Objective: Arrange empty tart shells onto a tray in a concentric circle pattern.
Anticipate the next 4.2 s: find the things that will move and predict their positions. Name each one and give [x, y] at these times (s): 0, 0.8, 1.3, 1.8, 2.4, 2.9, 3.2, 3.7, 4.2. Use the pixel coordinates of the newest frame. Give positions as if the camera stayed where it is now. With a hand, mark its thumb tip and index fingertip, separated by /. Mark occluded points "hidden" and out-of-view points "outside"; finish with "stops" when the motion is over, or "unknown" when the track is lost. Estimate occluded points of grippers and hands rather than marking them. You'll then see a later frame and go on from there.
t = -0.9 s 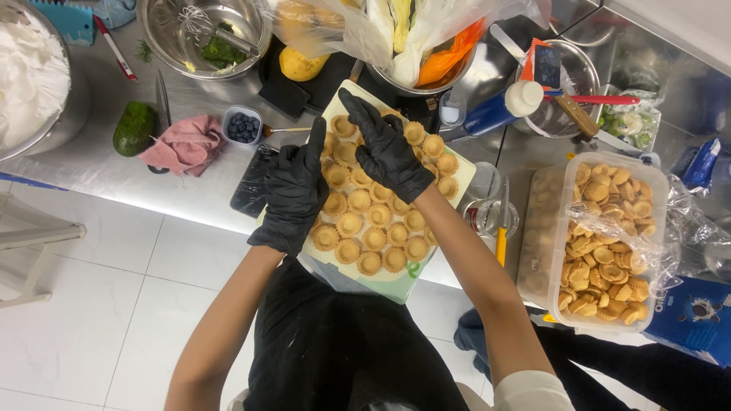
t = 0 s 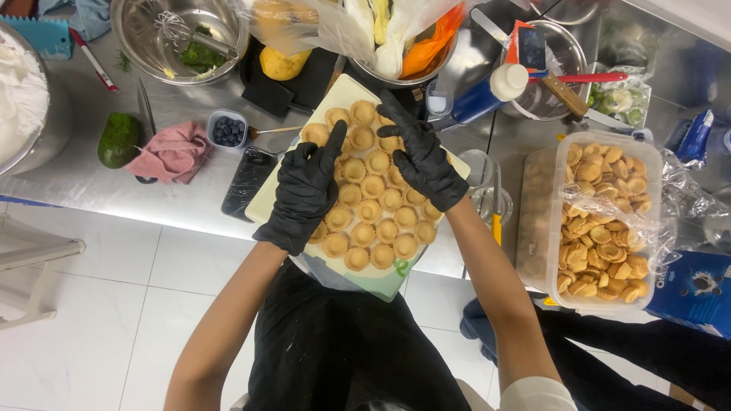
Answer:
left hand: [328, 179]/[339, 126] [323, 189]/[331, 138] [319, 207]/[334, 161] [318, 210]/[330, 162] [324, 222]/[347, 179] [325, 223]/[344, 180] [339, 237]/[361, 196] [359, 245]/[383, 212] [369, 239]/[391, 204]
right hand: [399, 154]/[385, 101] [405, 168]/[392, 121] [424, 183]/[417, 132] [424, 184]/[417, 133] [441, 195]/[435, 144] [438, 196]/[433, 147] [438, 205]/[435, 159] [429, 219]/[424, 182] [415, 223]/[410, 188]

